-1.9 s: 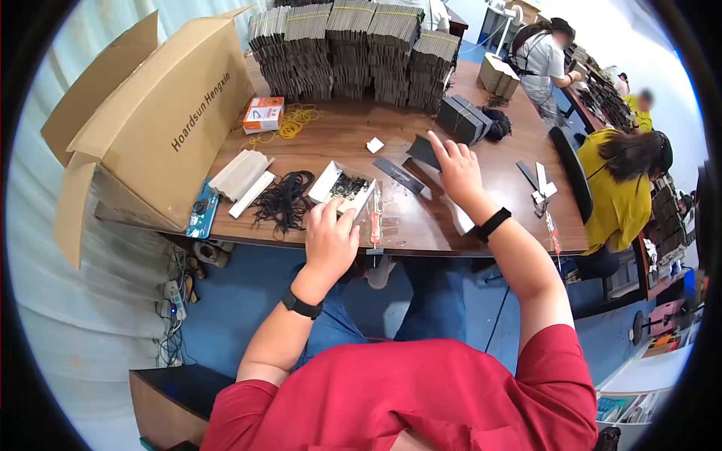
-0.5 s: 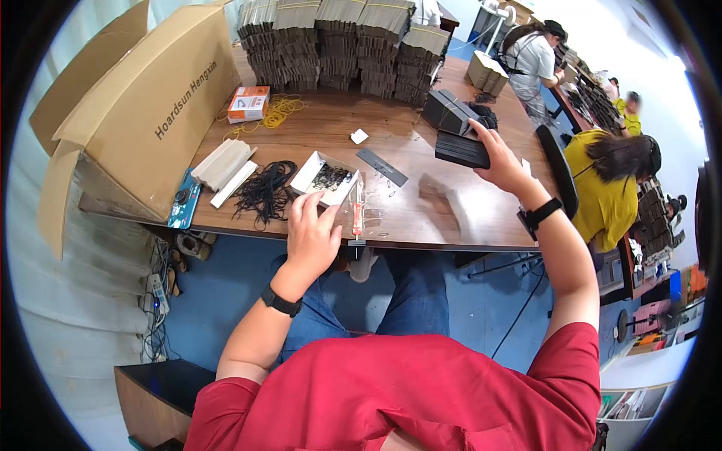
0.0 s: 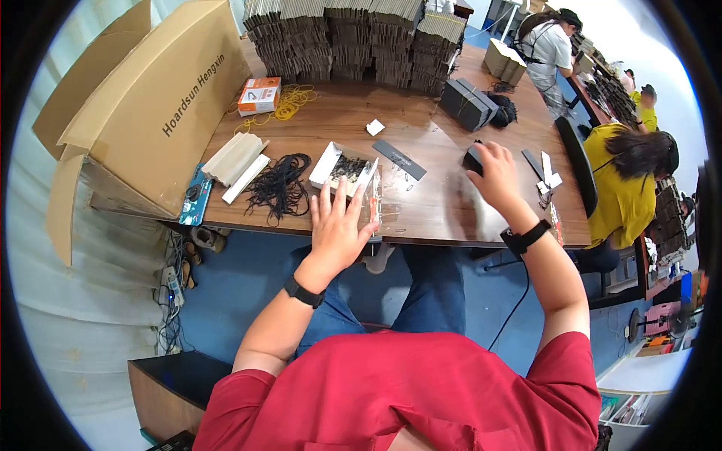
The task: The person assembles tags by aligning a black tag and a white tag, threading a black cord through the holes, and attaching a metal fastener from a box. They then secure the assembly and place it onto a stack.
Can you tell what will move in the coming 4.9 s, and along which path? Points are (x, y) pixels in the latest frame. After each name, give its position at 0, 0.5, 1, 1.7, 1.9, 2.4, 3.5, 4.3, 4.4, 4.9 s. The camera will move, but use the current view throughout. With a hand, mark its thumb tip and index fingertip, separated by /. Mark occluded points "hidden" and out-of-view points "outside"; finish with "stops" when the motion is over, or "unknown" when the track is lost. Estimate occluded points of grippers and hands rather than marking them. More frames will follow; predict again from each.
white box of metal fasteners: (344, 170) (349, 164) (354, 163) (352, 165) (353, 165) (353, 164) (352, 161) (358, 166) (364, 163) (371, 163)
black tag: (399, 160) (387, 153) (400, 163) (400, 163) (400, 163) (399, 167) (407, 162) stops
left hand: (375, 224)/(359, 186) (355, 204)/(351, 175) (357, 201)/(357, 178) (354, 201)/(354, 179) (355, 201)/(355, 180) (355, 201)/(351, 176) (375, 196)/(370, 197) (340, 193)/(335, 180) (344, 194)/(339, 179) (347, 122)/(346, 118)
right hand: (473, 171)/(478, 144) (407, 169)/(404, 162) (377, 149)/(375, 147) (396, 149)/(396, 146) (376, 142)/(374, 137) (426, 179)/(429, 178) (416, 194)/(416, 188) (439, 132)/(438, 131) (428, 128)/(428, 127) (410, 134)/(410, 131)

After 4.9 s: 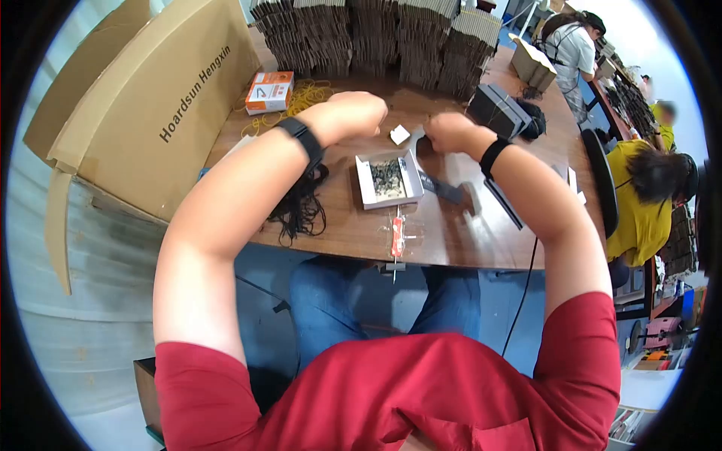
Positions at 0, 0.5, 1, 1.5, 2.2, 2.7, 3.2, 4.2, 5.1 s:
white box of metal fasteners: (388, 179) (388, 179) (388, 179) (397, 176) (378, 165) (369, 165) (365, 151) stops
black tag: (441, 188) (441, 188) (441, 188) (441, 188) (441, 188) (441, 188) (440, 189) (423, 294) (395, 297)
left hand: (371, 132)/(370, 126) (387, 107)/(389, 109) (404, 128)/(405, 126) (376, 151)/(372, 139) (354, 143)/(355, 139) (346, 149)/(347, 142) (411, 179)/(416, 172) (404, 256)/(410, 244) (390, 282)/(395, 284)
right hand: (437, 144)/(437, 140) (436, 114)/(435, 114) (427, 123)/(428, 125) (427, 142)/(431, 139) (453, 129)/(460, 131) (468, 127)/(469, 122) (455, 120)/(455, 119) (429, 292)/(426, 292) (435, 300)/(429, 299)

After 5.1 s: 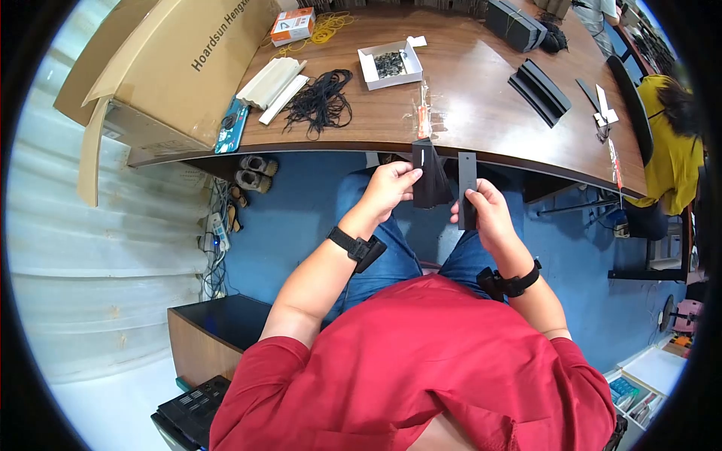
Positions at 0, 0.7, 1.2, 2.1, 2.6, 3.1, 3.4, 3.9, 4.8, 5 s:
stack of black tags: (540, 92) (540, 92) (540, 92) (524, 86) (513, 73) (497, 74) (498, 76) (500, 75) stops
black tag: (423, 175) (422, 158) (422, 158) (422, 158) (422, 158) (422, 158) (422, 158) (422, 158) hidden hidden
black tag: (467, 191) (422, 191) (423, 187) (421, 164) (421, 164) (421, 164) (421, 164) (421, 164) hidden hidden
black tag: hidden hidden hidden hidden hidden hidden hidden (488, 87) (425, 186) (427, 177)
left hand: (420, 170)/(425, 174) (403, 170)/(411, 159) (418, 171)/(412, 168) (407, 159)/(405, 155) (394, 162)/(393, 159) (374, 151)/(373, 146) (368, 147)/(367, 143) (390, 164)/(389, 161) (415, 172)/(420, 166) (421, 173)/(423, 165)
right hand: (468, 190)/(462, 190) (422, 195)/(417, 193) (422, 192)/(419, 189) (527, 101)/(535, 76) (520, 82)/(524, 68) (506, 94)/(503, 52) (513, 99)/(509, 77) (508, 98)/(508, 91) (431, 178)/(417, 184) (423, 181)/(427, 179)

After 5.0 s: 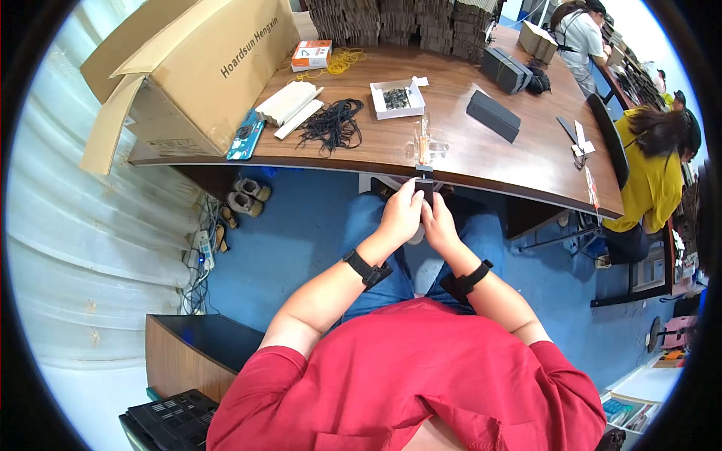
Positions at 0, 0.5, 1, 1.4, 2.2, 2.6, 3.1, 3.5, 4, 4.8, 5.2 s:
stack of white tags: (290, 105) (290, 105) (290, 105) (298, 100) (301, 100) (313, 101) (317, 100) (312, 108) stops
white tag: hidden hidden hidden hidden hidden hidden hidden (364, 126) (421, 211) (420, 184) (420, 184)
bundle of black cords: (332, 124) (332, 124) (332, 124) (332, 124) (326, 132) (357, 133) (375, 124) (375, 124) (375, 124) (369, 122) (367, 114)
left hand: (419, 192)/(421, 187) (417, 186)/(414, 178) (388, 168)/(376, 171) (295, 128)/(282, 90) (293, 123)/(288, 102) (312, 121)/(301, 107) (312, 112)/(303, 112) (354, 132)/(351, 137) (404, 209)/(404, 205) (371, 157)/(369, 155) (371, 144)/(368, 145)
right hand: (421, 201)/(424, 200) (422, 194)/(411, 197) (431, 192)/(445, 206) (440, 218)/(437, 213) (334, 129)/(318, 113) (381, 128)/(356, 117) (417, 199)/(402, 181) (453, 212)/(445, 207) (420, 205)/(423, 209) (421, 203)/(426, 203) (380, 139)/(378, 130)

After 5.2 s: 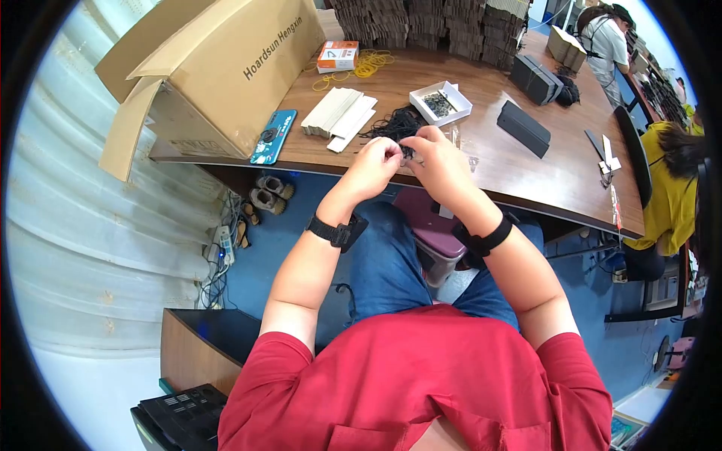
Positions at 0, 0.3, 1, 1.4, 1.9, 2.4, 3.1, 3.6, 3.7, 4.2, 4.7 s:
white box of metal fasteners: (440, 104) (440, 104) (440, 104) (440, 104) (440, 104) (440, 104) (485, 153) stops
single black cord: (405, 152) (411, 151) (467, 197) (440, 232) (457, 213) (443, 193) (458, 182) (465, 183) (464, 186) (457, 195) (453, 204)
left hand: (400, 157)/(397, 157) (403, 162)/(401, 145) (445, 207)/(450, 213) (420, 189)/(432, 188) (443, 208)/(450, 216) (441, 195)/(447, 203) (457, 183)/(463, 183) (461, 186)/(469, 187) (460, 187)/(467, 189) (454, 200)/(457, 193) (451, 210)/(453, 204)
right hand: (410, 155)/(409, 145) (417, 134)/(414, 134) (489, 206)/(481, 203) (452, 261)/(453, 254) (464, 228)/(462, 214) (459, 160)/(455, 157) (500, 179)/(497, 178) (489, 157)/(489, 157) (490, 153)/(489, 151) (473, 193)/(469, 194) (467, 200)/(463, 202)

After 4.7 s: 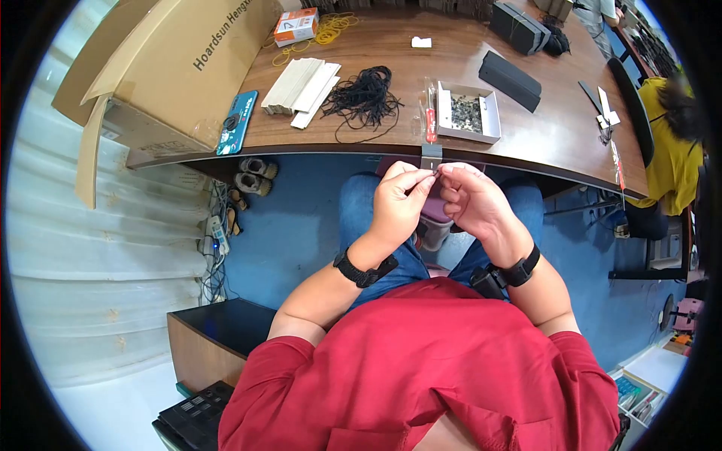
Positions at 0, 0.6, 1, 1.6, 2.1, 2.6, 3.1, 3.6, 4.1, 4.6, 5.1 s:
single black cord: (433, 173) (438, 175) (435, 173) (430, 174) (432, 183) (440, 185) (430, 177) (377, 169) (401, 162) (384, 187) (413, 176)
small metal fastener: (438, 171) (441, 174) (439, 171) (434, 173) (434, 183) (444, 185) (450, 202) (455, 220) (451, 225) (447, 230) (418, 188)
left hand: (432, 180)/(434, 172) (432, 184)/(437, 178) (432, 177)/(436, 177) (426, 176)/(428, 178) (429, 184)/(429, 187) (437, 185)/(441, 184) (424, 164)/(432, 169) (284, 111)/(295, 107) (391, 141)/(403, 142) (303, 125)/(317, 122) (394, 157)/(403, 156)
right hand: (449, 168)/(445, 170) (447, 176)/(445, 178) (445, 178)/(446, 170) (442, 180)/(444, 172) (440, 187)/(443, 183) (448, 178)/(446, 182) (439, 188)/(422, 180) (463, 214)/(459, 220) (393, 229)/(380, 200) (453, 232)/(453, 237) (451, 211)/(428, 183)

